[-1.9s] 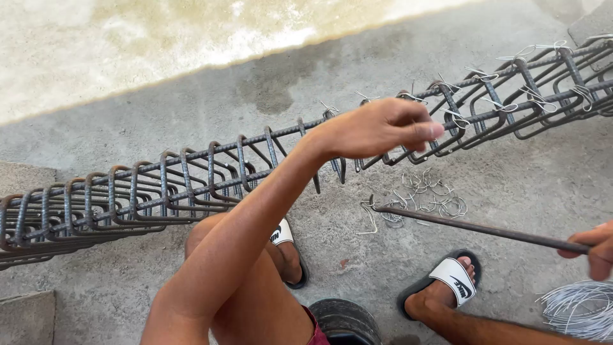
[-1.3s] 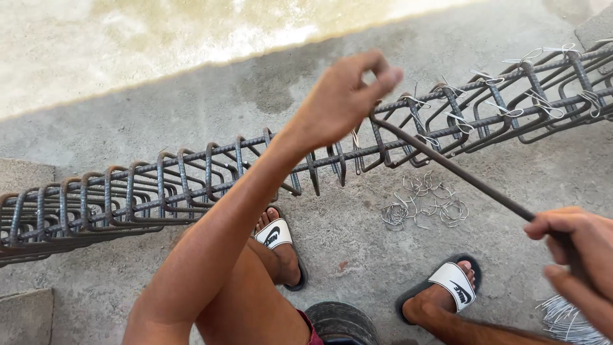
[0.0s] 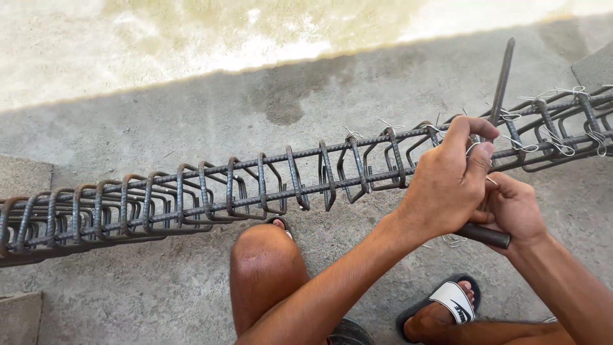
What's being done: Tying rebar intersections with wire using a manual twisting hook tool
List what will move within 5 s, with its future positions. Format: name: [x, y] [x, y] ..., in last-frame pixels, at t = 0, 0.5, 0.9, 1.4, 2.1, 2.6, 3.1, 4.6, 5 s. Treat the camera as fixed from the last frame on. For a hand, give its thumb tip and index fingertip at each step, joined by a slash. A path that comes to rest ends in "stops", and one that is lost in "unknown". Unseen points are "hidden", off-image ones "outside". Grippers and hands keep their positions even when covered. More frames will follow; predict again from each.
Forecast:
steel T-handle twisting hook: [496, 110] [541, 133] [424, 182] [399, 188] [417, 158] [479, 148] [516, 138] [469, 169] [463, 171]
short silver tie wire: [474, 149] hidden hidden hidden hidden [438, 178] [458, 188] [454, 196] [446, 199]
left hand: [483, 152]/[488, 137] [520, 194]/[525, 180] [441, 268]/[443, 254] [360, 212]/[363, 205] [472, 191]/[462, 199] [445, 156]/[428, 177] [466, 160]/[454, 194] [451, 181]/[422, 205] [444, 191]/[424, 208]
right hand: [486, 181]/[476, 187] [531, 198]/[516, 193] [429, 217]/[415, 226] [405, 211]/[401, 234] [432, 191]/[420, 197] [446, 174]/[443, 176] [486, 173]/[474, 170] [467, 201]/[464, 225] [454, 202]/[452, 224]

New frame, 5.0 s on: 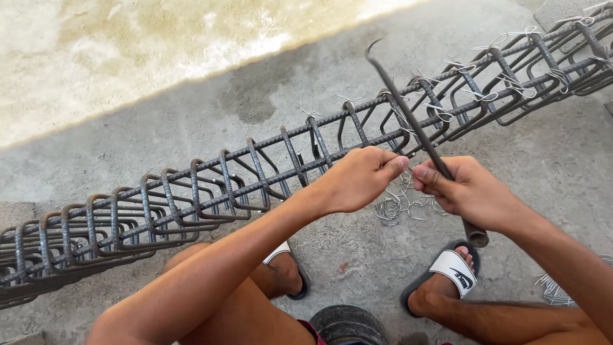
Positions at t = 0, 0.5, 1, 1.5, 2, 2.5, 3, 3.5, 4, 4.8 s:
steel T-handle twisting hook: [423, 140] [449, 126] [443, 128] [435, 146] [428, 190] [411, 201] [433, 151] [436, 139] [410, 109] [376, 157]
short silver tie wire: [408, 171] [414, 173] [412, 177] [417, 180] [427, 229] [411, 222] [408, 173] [407, 174] [377, 127] [376, 191]
left hand: [401, 163]/[386, 183] [404, 158]/[421, 196] [406, 153]/[431, 201] [409, 165]/[438, 220] [419, 235]/[409, 285] [406, 225]/[376, 251] [384, 154]/[393, 169] [404, 170]/[398, 170] [386, 124]/[397, 136] [375, 196]/[358, 217]
right hand: [419, 173]/[421, 196] [442, 168]/[438, 189] [443, 166]/[441, 187] [436, 182]/[438, 202] [440, 223]/[455, 234] [426, 216]/[444, 217] [433, 186]/[436, 200] [435, 180]/[430, 189] [403, 144]/[402, 171] [384, 194]/[372, 195]

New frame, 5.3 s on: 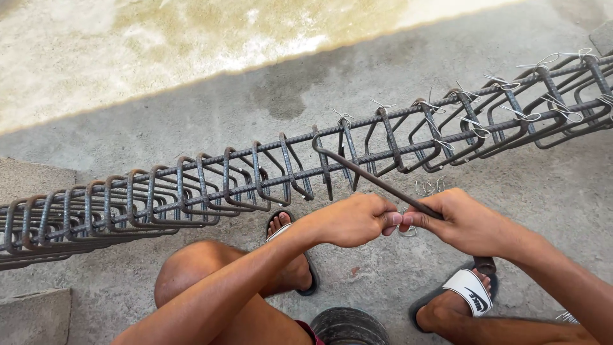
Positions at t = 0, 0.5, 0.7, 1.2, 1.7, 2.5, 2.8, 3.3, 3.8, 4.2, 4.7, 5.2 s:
steel T-handle twisting hook: [397, 195] [400, 197] [449, 146] [471, 130] [451, 167] [433, 162] [425, 160] [423, 155] [421, 147] [422, 145] [421, 136] [436, 139]
short silver tie wire: [401, 217] [401, 220] [415, 182] [423, 142] [417, 154] [409, 170] [407, 168] [409, 164] [410, 160] [412, 160] hidden hidden
left hand: [397, 220]/[384, 237] [386, 228]/[381, 231] [407, 187]/[394, 211] [425, 137]/[440, 149] [385, 148]/[361, 166] [377, 162]/[374, 162] [372, 162]/[372, 160] [377, 155]/[375, 156] [381, 154]/[374, 154] [389, 146]/[385, 136] [418, 165]/[415, 147] [405, 164]/[410, 141]
right hand: [407, 225]/[411, 237] [412, 220]/[408, 227] [439, 182]/[428, 182] [455, 157]/[439, 172] [458, 192]/[456, 194] [427, 180]/[423, 179] [415, 177]/[414, 177] [418, 171]/[415, 172] [422, 172]/[419, 174] [421, 170]/[419, 174] [417, 165]/[417, 175] [428, 154]/[427, 171]

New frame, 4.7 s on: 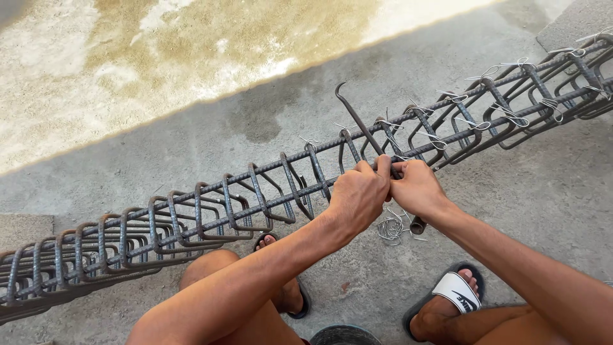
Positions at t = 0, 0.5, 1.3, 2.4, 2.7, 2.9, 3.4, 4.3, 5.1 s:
steel T-handle twisting hook: [380, 153] [392, 157] [393, 154] [461, 215] [428, 257] [402, 248] [396, 244] [412, 250] [403, 262]
left hand: [380, 182]/[374, 165] [370, 180]/[371, 159] [377, 165]/[362, 147] [387, 164]/[353, 168] [387, 165]/[352, 170] [386, 169]/[359, 163] [382, 167]/[364, 160] [393, 162]/[356, 164] [388, 164]/[364, 181]
right hand: [379, 181]/[380, 191] [386, 171]/[387, 188] [389, 158]/[381, 169] [470, 212]/[455, 239] [430, 251]/[437, 282] [409, 249]/[412, 273] [401, 243]/[400, 266] [420, 255]/[409, 267] [429, 335]/[400, 263]

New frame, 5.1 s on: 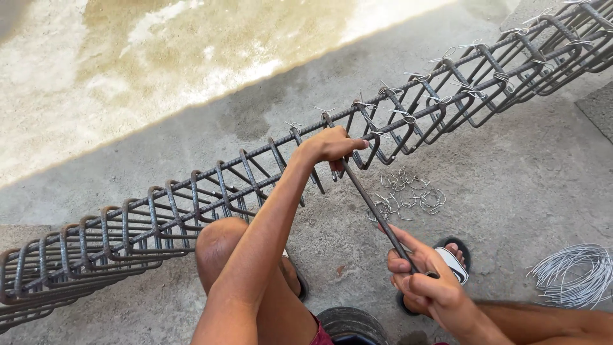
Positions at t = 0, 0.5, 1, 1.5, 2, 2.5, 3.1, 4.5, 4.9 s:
steel T-handle twisting hook: [383, 223] [383, 222] [391, 218] [379, 223] [371, 225] [394, 216] [393, 206] [391, 209] outside
left hand: [367, 145]/[346, 162] [366, 138]/[348, 158] [352, 131]/[336, 161] [356, 148]/[346, 147] [354, 142]/[348, 143] [355, 138]/[349, 147] [346, 135]/[343, 135] [338, 131]/[324, 129] [374, 222]/[374, 230]
right hand: [410, 284]/[381, 226] [440, 270]/[386, 231] [456, 268]/[456, 248] [439, 283]/[383, 243] [394, 303]/[382, 259] [415, 263]/[427, 262] [430, 265]/[407, 216] [408, 248]/[404, 213] [565, 282]/[550, 262]

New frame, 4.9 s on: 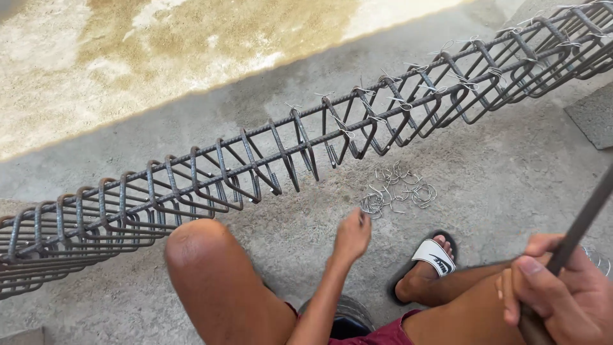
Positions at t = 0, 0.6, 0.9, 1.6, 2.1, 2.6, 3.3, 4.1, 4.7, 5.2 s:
steel T-handle twisting hook: [584, 220] [499, 194] [452, 216] [418, 226] [441, 224] [397, 160] [366, 153] [367, 152] [364, 146] [361, 155]
left hand: [366, 217]/[366, 226] [600, 161]/[581, 157] [373, 327]/[360, 326] [353, 257]/[352, 259] [344, 203]/[333, 196] [343, 155]/[323, 119] [349, 165]/[325, 122] [352, 159]/[329, 120] stops
right hand: [534, 265]/[522, 248] [489, 258]/[475, 247] [446, 277]/[440, 266] [414, 269]/[426, 246] [440, 285]/[439, 276] [399, 179]/[399, 192] [373, 169]/[365, 177] [374, 166]/[369, 174] [367, 161]/[363, 173] [368, 173]/[370, 187]

